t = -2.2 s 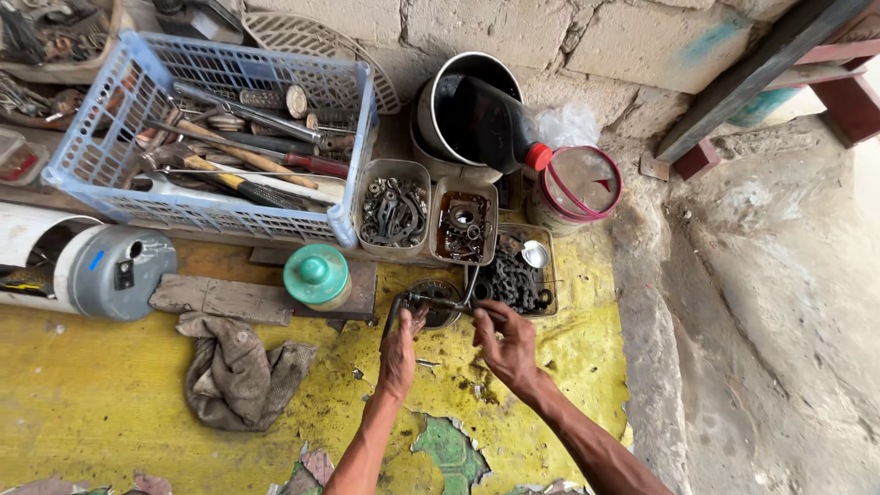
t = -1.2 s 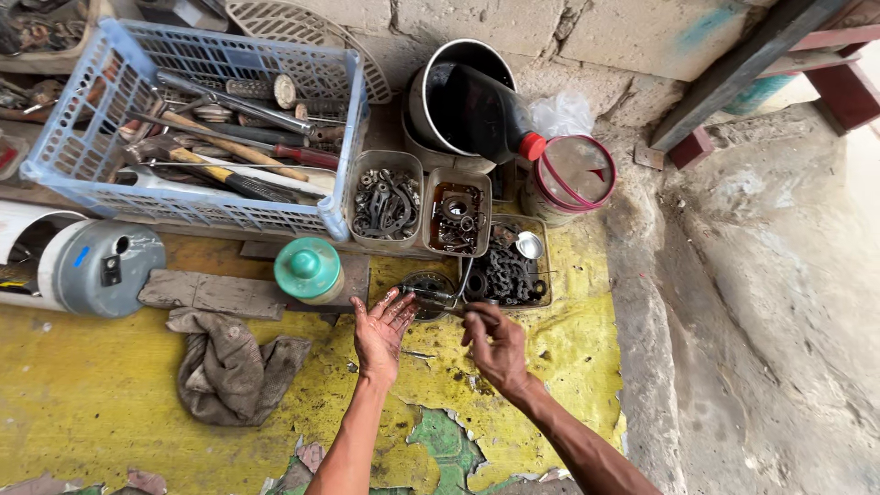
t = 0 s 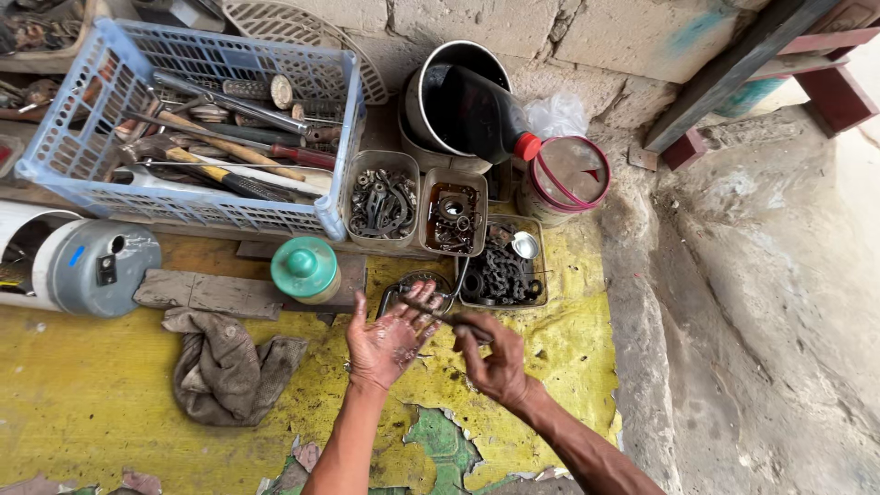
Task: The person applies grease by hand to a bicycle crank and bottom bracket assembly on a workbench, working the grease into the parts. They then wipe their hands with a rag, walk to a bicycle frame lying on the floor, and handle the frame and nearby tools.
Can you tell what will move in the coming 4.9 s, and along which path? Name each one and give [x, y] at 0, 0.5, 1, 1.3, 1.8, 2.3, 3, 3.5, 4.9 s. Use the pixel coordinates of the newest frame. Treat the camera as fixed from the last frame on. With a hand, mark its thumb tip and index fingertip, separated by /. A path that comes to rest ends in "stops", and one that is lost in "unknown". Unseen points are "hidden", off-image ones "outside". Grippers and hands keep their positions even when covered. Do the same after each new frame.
small dark-handled brush: [444, 318] [435, 316] [429, 353] [438, 354] [439, 365] [468, 309] [443, 298] stops
left hand: [354, 289]/[420, 281] [385, 294]/[437, 285] [355, 287]/[427, 280] [340, 289]/[410, 276] [329, 295]/[399, 274] [336, 294]/[406, 279] [355, 304]/[378, 314] [383, 295]/[390, 330] [442, 309]/[460, 320]
right hand: [458, 329]/[453, 324] [456, 326]/[452, 313] [450, 355]/[443, 348] [458, 358]/[452, 353] [459, 369]/[453, 367] [483, 323]/[481, 316] [446, 319]/[444, 312] [458, 306]/[463, 299] [435, 368]/[433, 310]

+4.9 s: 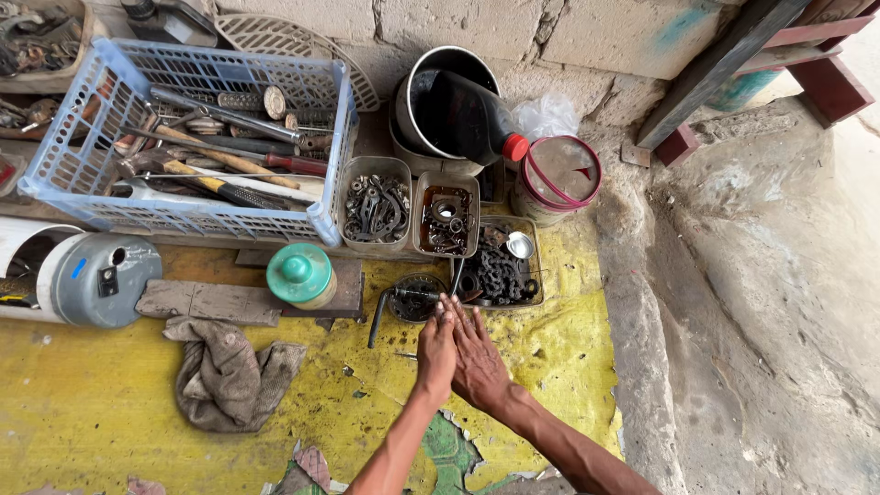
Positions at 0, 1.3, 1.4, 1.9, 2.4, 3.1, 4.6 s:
left hand: [439, 311]/[459, 321] [418, 303]/[430, 324] [428, 308]/[434, 319] [363, 313]/[405, 298] [442, 302]/[455, 289] [486, 327]/[502, 320] [411, 341]/[420, 343]
right hand: [434, 370]/[431, 312] [455, 355]/[439, 318] [453, 331]/[453, 301] [464, 299]/[428, 303] [462, 302]/[452, 279] [511, 313]/[500, 288] [449, 332]/[448, 331]

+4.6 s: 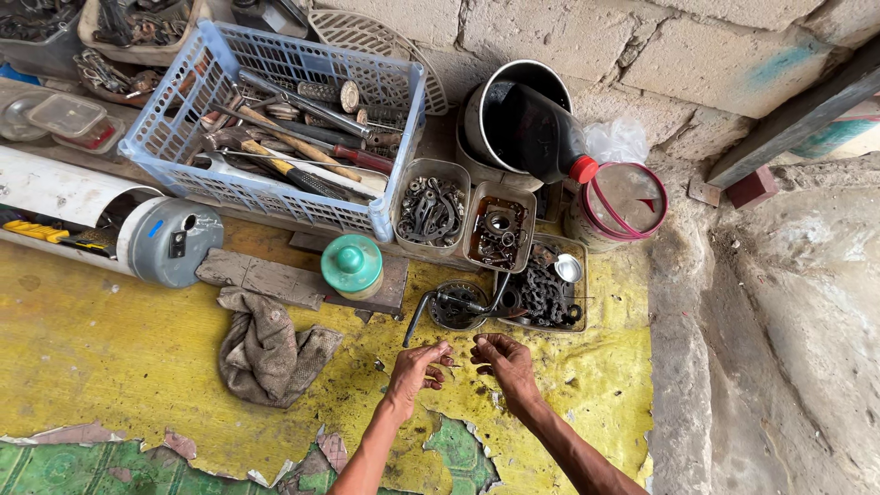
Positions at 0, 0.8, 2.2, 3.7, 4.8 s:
dirty grey-brown rag: [271, 351] [271, 351] [271, 351] [282, 313] [315, 360]
left hand: [442, 346]/[449, 349] [394, 341]/[398, 349] [322, 331]/[294, 322] [243, 344]/[296, 313] [205, 330]/[261, 279]
right hand: [479, 343]/[478, 342] [483, 345]/[479, 345] [490, 348]/[488, 344] [269, 330]/[281, 315] [322, 292]/[304, 291]

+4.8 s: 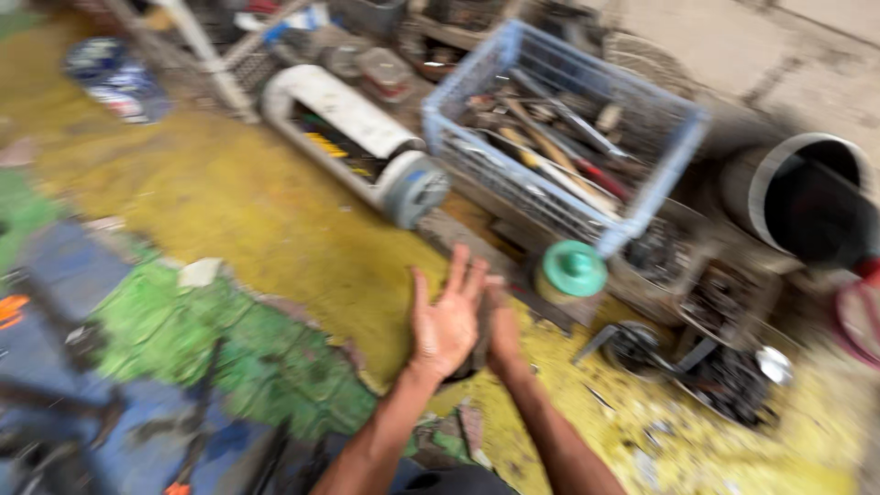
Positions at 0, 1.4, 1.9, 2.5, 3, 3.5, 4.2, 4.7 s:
dirty grey-brown rag: [480, 337] [477, 275] [489, 284] [452, 253] [483, 297] [465, 305] [447, 287] [341, 294]
left hand: [414, 271]/[468, 248] [501, 326]/[500, 303] [452, 266]/[463, 264] [435, 260]/[493, 253] [413, 274]/[482, 249] [518, 296]/[500, 254] [458, 268]/[477, 272] [340, 286]/[401, 251]
right hand: [500, 280]/[479, 272] [491, 270]/[487, 268] [470, 300]/[467, 301] [456, 279]/[458, 258] [500, 266]/[484, 259] [489, 258]/[477, 271] [455, 277]/[452, 236] [326, 334]/[330, 287]

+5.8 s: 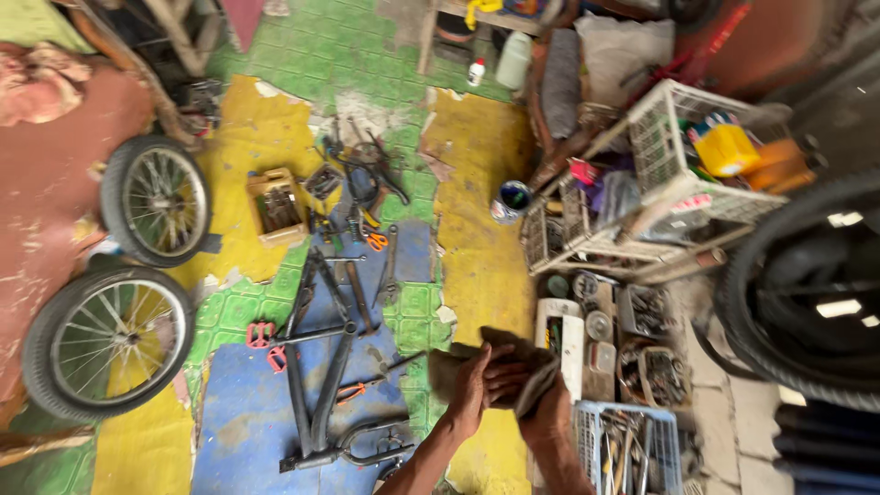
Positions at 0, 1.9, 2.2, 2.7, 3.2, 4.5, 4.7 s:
dirty grey-brown rag: [506, 368] [474, 182] [425, 147] [429, 53] [400, 25] [417, 27] [404, 28]
left hand: [485, 344]/[511, 347] [493, 121]/[519, 130] [438, 65]/[451, 60] [435, 43]/[435, 51] [415, 28]/[383, 7] [394, 16]/[394, 30] [389, 58]/[390, 59]
right hand: [551, 364]/[527, 350] [513, 156]/[517, 138] [474, 109]/[448, 117] [426, 67]/[418, 76] [414, 21]/[412, 35] outside/[408, 17] [419, 32]/[419, 54]

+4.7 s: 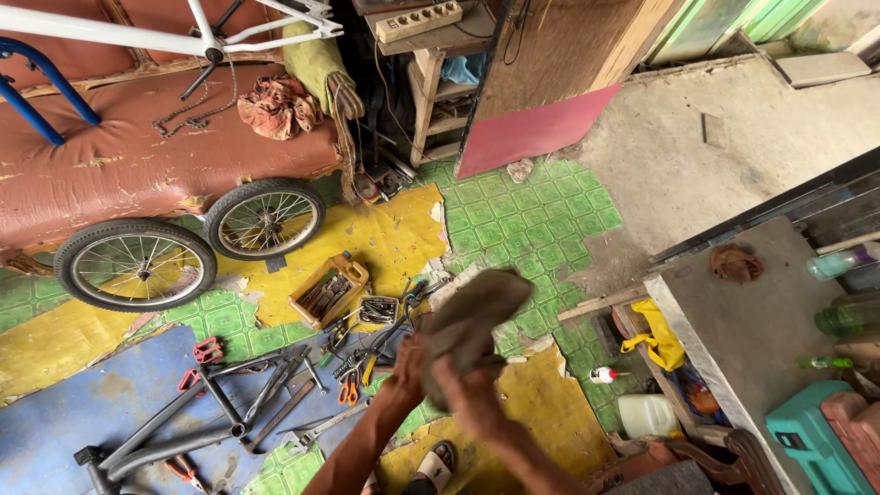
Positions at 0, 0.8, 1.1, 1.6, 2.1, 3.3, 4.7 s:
dirty grey-brown rag: [472, 325] [438, 329] [428, 343] [421, 346] [396, 335] [369, 355] [391, 323]
left hand: [442, 326]/[448, 326] [420, 324]/[428, 310] [410, 328]/[419, 328] [388, 333]/[400, 346] [401, 330]/[417, 324] [422, 378]/[431, 351] [375, 342]/[390, 321]
right hand: [452, 354]/[447, 362] [425, 350]/[420, 339] [414, 361]/[408, 340] [408, 371]/[401, 361] [407, 337]/[406, 329] [412, 330]/[401, 321] [377, 350]/[372, 338]

